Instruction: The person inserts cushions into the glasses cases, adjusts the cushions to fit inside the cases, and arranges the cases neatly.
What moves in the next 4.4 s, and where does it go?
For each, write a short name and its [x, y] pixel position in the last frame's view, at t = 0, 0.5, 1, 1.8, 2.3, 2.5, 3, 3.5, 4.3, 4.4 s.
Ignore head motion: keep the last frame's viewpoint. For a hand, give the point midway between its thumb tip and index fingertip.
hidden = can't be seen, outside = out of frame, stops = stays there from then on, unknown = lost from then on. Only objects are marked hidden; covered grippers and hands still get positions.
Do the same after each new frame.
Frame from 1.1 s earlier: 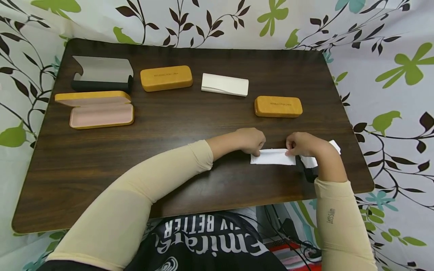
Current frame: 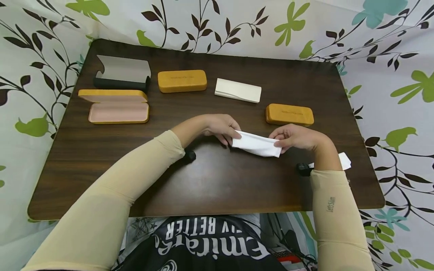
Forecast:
white folded cloth: [256, 145] [226, 134] [193, 125] [168, 122] [161, 117] [158, 117] [144, 106] [144, 106] [137, 122] [137, 122]
left hand: [240, 139] [209, 127] [174, 119] [146, 111] [142, 104] [139, 102] [133, 93] [134, 95] [127, 108] [128, 108]
right hand: [272, 143] [242, 134] [208, 124] [180, 118] [173, 119] [172, 117] [164, 111] [168, 101] [145, 113] [143, 119]

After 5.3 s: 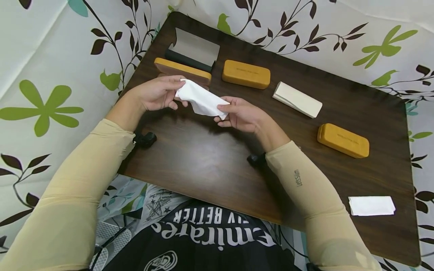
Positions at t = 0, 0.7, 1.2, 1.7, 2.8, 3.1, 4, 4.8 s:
white folded cloth: [202, 99] [189, 90] [185, 80] [187, 88] [180, 88] [183, 89] [178, 89] hidden
yellow glasses case: [182, 72] [182, 72] [182, 72] [182, 72] [182, 72] [182, 72] [178, 82] [188, 88]
left hand: [186, 82] [169, 79] [166, 61] [166, 75] [157, 70] [166, 86] [162, 66] [171, 84]
right hand: [212, 104] [205, 90] [204, 79] [202, 88] [202, 90] [195, 98] [197, 82] [221, 103]

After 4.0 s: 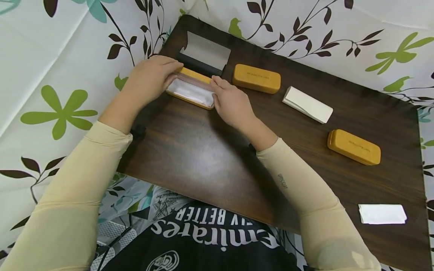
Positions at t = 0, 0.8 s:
yellow glasses case: [192, 87] [214, 92]
left hand: [175, 69] [183, 87]
right hand: [209, 86] [233, 107]

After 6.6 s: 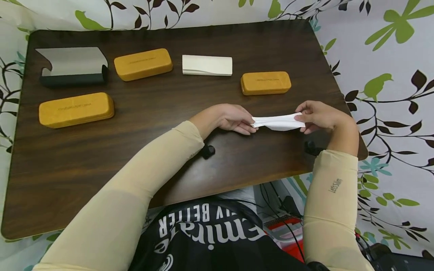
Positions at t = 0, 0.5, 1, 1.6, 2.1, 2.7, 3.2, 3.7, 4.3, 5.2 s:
white folded cloth: [278, 122] [249, 115] [219, 111] [185, 108] [155, 101] [112, 86] [75, 68] [58, 51] [55, 67] [57, 71]
left hand: [255, 123] [226, 117] [196, 114] [160, 110] [128, 102] [79, 84] [40, 62] [22, 41] [26, 62] [33, 64]
right hand: [296, 114] [267, 108] [238, 103] [207, 99] [180, 92] [138, 80] [103, 63] [84, 44] [79, 62] [90, 72]

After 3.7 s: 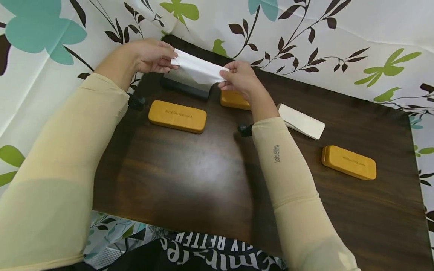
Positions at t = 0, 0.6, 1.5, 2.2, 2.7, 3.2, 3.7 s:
white folded cloth: [199, 69] [184, 77] [184, 80] [189, 82] [187, 81] hidden hidden
left hand: [176, 52] [163, 64] [166, 66] [171, 76] [179, 68] [173, 82] unknown
right hand: [219, 69] [204, 78] [207, 89] [204, 87] [196, 74] [200, 85] unknown

